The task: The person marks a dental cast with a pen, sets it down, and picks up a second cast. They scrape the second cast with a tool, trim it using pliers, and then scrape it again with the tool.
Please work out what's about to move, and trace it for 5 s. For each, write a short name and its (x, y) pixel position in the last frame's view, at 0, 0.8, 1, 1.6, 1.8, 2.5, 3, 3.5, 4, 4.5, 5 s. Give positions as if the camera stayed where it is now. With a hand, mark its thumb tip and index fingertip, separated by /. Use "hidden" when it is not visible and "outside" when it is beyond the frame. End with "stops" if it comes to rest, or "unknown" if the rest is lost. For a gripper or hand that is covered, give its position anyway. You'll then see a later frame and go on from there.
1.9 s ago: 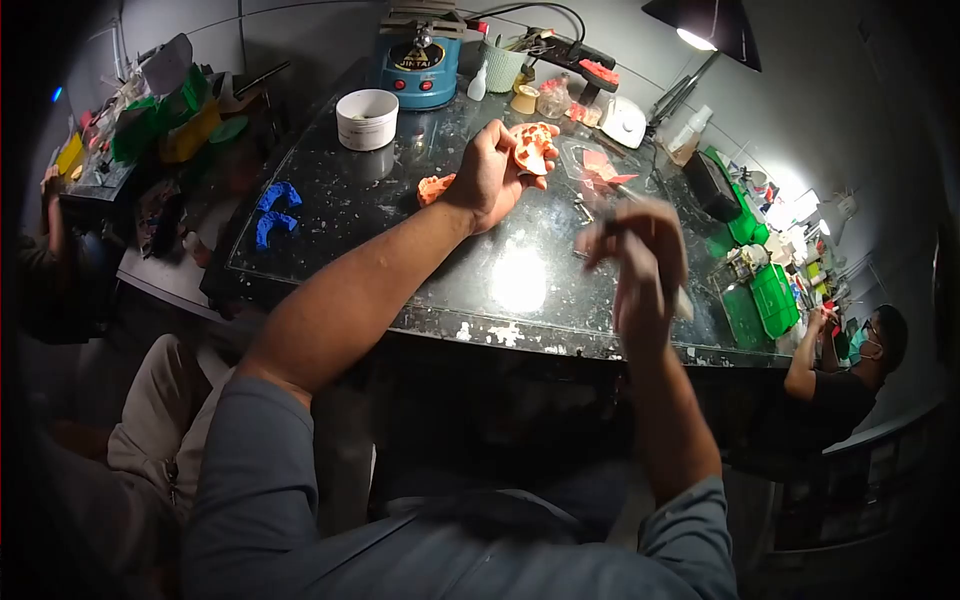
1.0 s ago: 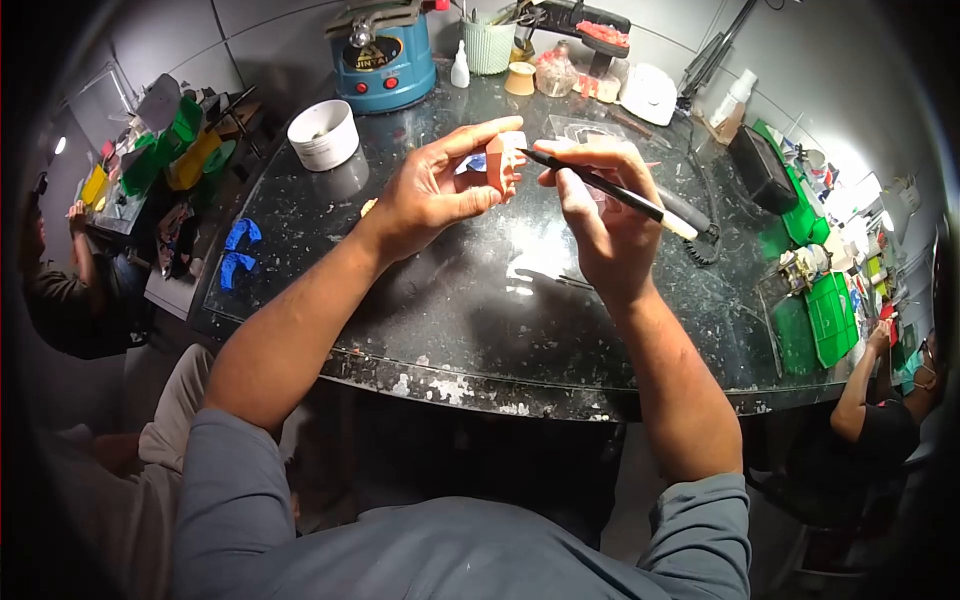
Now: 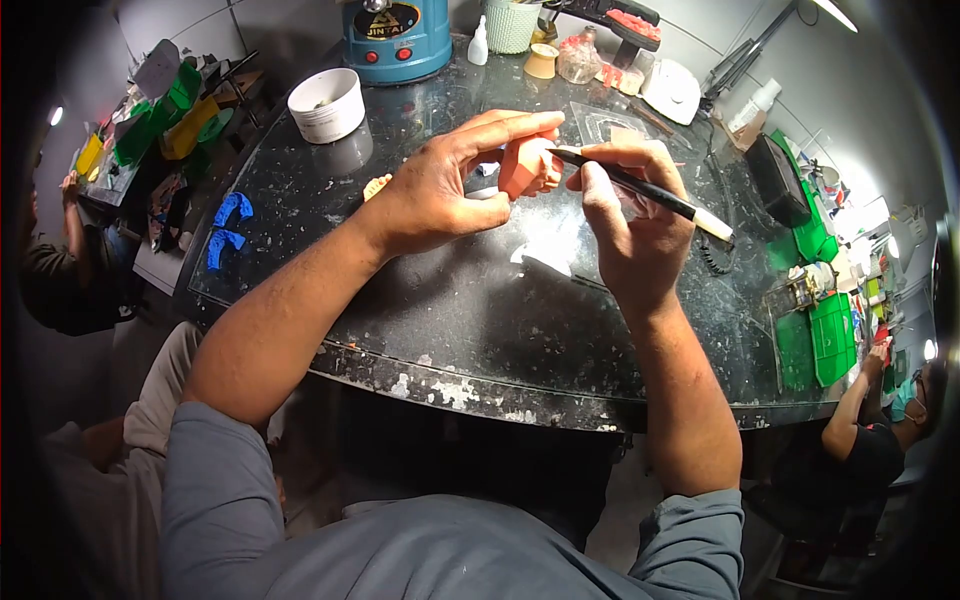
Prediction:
left hand: (498, 199)/(554, 115) (499, 199)/(555, 117) (500, 201)/(554, 119) (498, 199)/(553, 120) (499, 199)/(553, 121) (509, 201)/(549, 122) (520, 204)/(544, 123) (524, 200)/(542, 126) (520, 189)/(538, 125) (520, 187)/(542, 130) (512, 160)/(546, 133)
right hand: (579, 178)/(590, 157) (582, 177)/(587, 162) (583, 178)/(590, 162) (581, 177)/(586, 161) (583, 179)/(585, 163) (581, 181)/(584, 166) (574, 182)/(578, 168) (573, 183)/(577, 167) (568, 189)/(572, 173) (569, 188)/(575, 175) (573, 186)/(576, 165)

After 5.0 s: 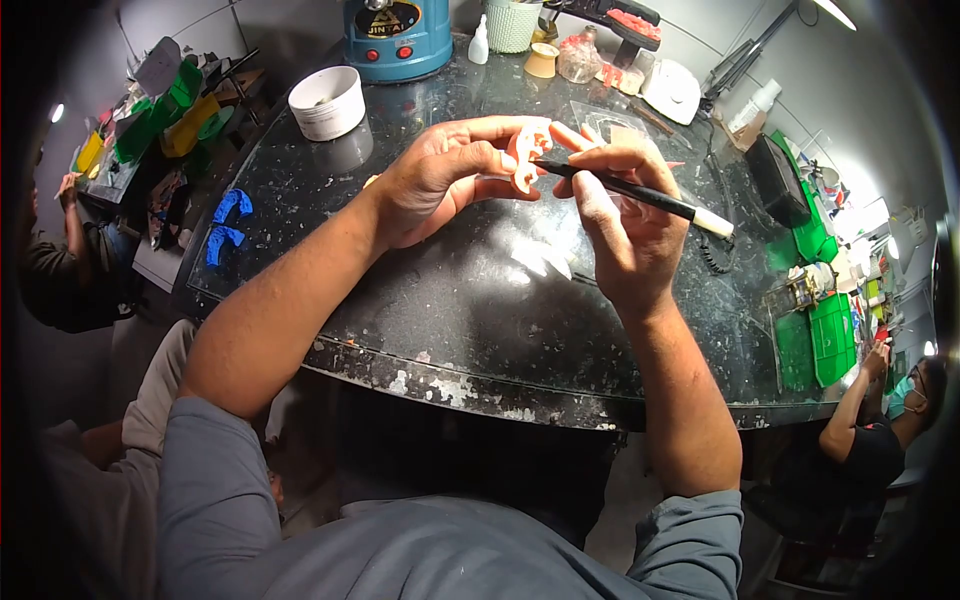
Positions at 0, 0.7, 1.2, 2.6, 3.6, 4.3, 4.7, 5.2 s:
orange full upper dental cast: (530, 154) (530, 156) (528, 154) (525, 144) hidden (498, 137) (499, 141) (513, 160)
right hand: (572, 183)/(575, 162) (562, 186)/(568, 160) (562, 188)/(564, 167) (576, 192)/(581, 171) (573, 178)/(576, 164) (576, 175)/(580, 162) (582, 167)/(582, 152) (583, 163)/(593, 143)

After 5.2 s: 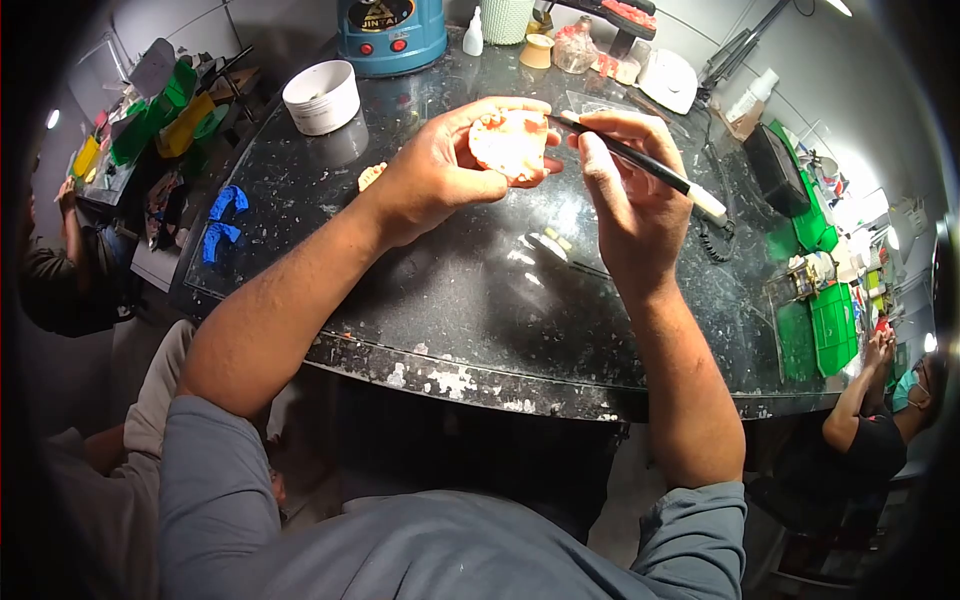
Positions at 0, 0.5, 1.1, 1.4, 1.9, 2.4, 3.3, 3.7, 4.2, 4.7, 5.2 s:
orange full upper dental cast: (509, 147) (518, 154) (516, 153) (515, 152) (513, 149) (513, 147) (512, 146) (507, 142) (507, 140) (506, 145) (494, 132)
left hand: (498, 188)/(549, 112) (501, 193)/(549, 111) (505, 191)/(550, 110) (504, 191)/(548, 108) (502, 187)/(547, 107) (502, 187)/(544, 107) (502, 187)/(543, 105) (500, 184)/(537, 103) (497, 178)/(535, 100) (532, 160)/(537, 129) (505, 137)/(509, 128)
right hand: (579, 148)/(589, 129) (586, 147)/(593, 121) (588, 145)/(591, 129) (587, 144)/(589, 130) (587, 147)/(587, 137) (586, 152)/(586, 140) (586, 160)/(583, 154) (586, 163)/(583, 156) (589, 155)/(593, 147) (593, 145)/(603, 122) (593, 149)/(604, 120)

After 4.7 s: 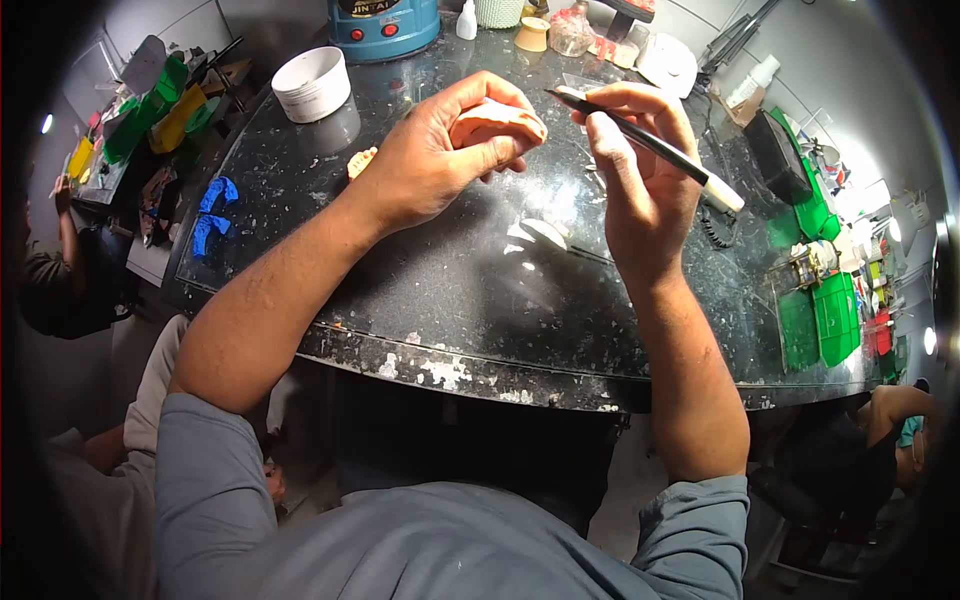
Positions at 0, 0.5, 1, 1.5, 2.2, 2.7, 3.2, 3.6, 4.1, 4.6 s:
orange full upper dental cast: (498, 124) (485, 112) (486, 143) (487, 156) (487, 155) (485, 150) (494, 136) stops
black pen with white end: (648, 142) (651, 142) (638, 159) (624, 168) (638, 168) (643, 169) (652, 151) (638, 147) (639, 153) (642, 153)
left hand: (526, 140)/(531, 108) (497, 116)/(502, 108) (515, 183)/(517, 145) (504, 198)/(529, 130) (508, 205)/(524, 131) (510, 193)/(517, 125) (487, 138)/(514, 110) (491, 141)/(514, 114) (491, 143)/(510, 110) (488, 139)/(516, 106)
right hand: (590, 122)/(600, 98) (590, 126)/(601, 96) (576, 153)/(581, 112) (556, 161)/(555, 130) (574, 171)/(569, 138) (580, 167)/(575, 141) (594, 141)/(594, 113) (578, 138)/(579, 113) (577, 149)/(578, 123) (581, 150)/(583, 125)

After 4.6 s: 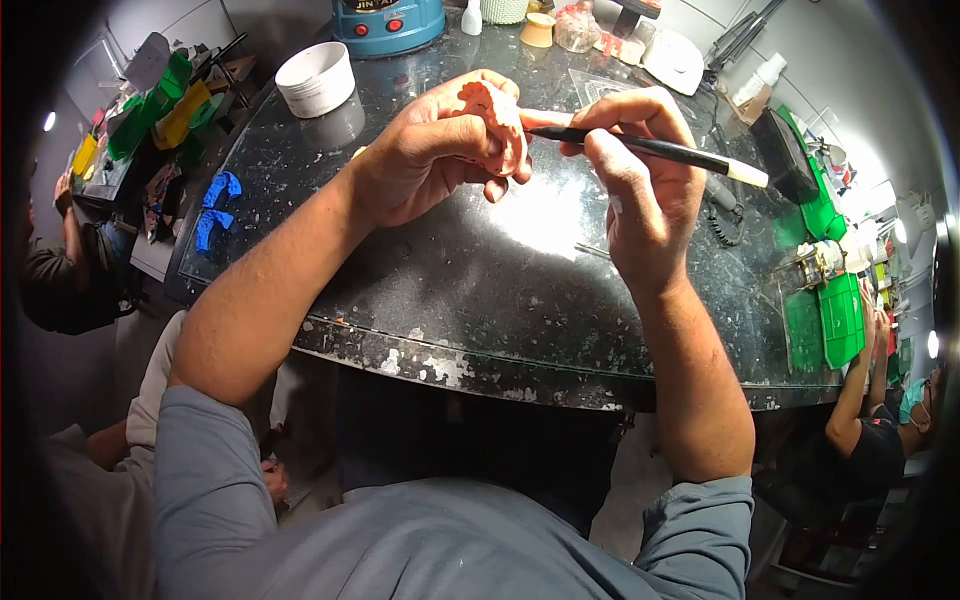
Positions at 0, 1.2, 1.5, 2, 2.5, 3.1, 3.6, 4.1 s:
orange full upper dental cast: (497, 126) (500, 107) (499, 107) (500, 108) (500, 121) (517, 191) stops
black pen with white end: (650, 147) (649, 144) (650, 145) (650, 150) (675, 136) (608, 165) (550, 186) (550, 186)
left hand: (492, 132)/(521, 99) (503, 114)/(515, 83) (503, 114)/(513, 85) (504, 116)/(512, 92) (515, 122)/(525, 96) (520, 181)/(517, 154) (475, 78)/(481, 70) (165, 127)/(160, 119)
right hand: (587, 143)/(589, 117) (580, 129)/(587, 111) (576, 136)/(586, 118) (590, 140)/(583, 122) (608, 115)/(613, 105) (609, 167)/(577, 130) (615, 151)/(577, 112) (606, 133)/(591, 96)

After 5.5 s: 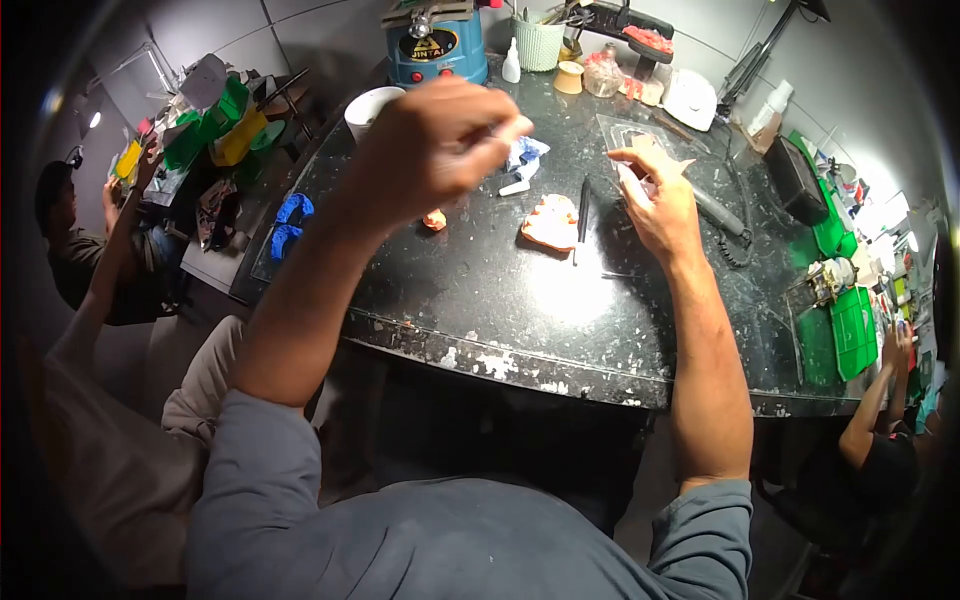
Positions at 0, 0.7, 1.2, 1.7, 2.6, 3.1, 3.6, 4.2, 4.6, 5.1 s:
black pen with white end: (581, 219) (598, 236) (592, 192) (591, 193) (589, 197) (581, 195) stops
orange U-shaped lower dental cast: (435, 219) (449, 171) (513, 151) (509, 155) (492, 169) (459, 152) stops
left hand: (510, 134)/(504, 125) (464, 170)/(456, 161) (490, 102)/(512, 132) (490, 96)/(499, 127) (492, 119)/(536, 137) (464, 101)/(504, 131) stops
right hand: (622, 170)/(615, 156) (587, 210)/(588, 194) (613, 184)/(609, 169) (614, 181)/(609, 160) (602, 192)/(594, 171) (597, 195)/(588, 177) stops

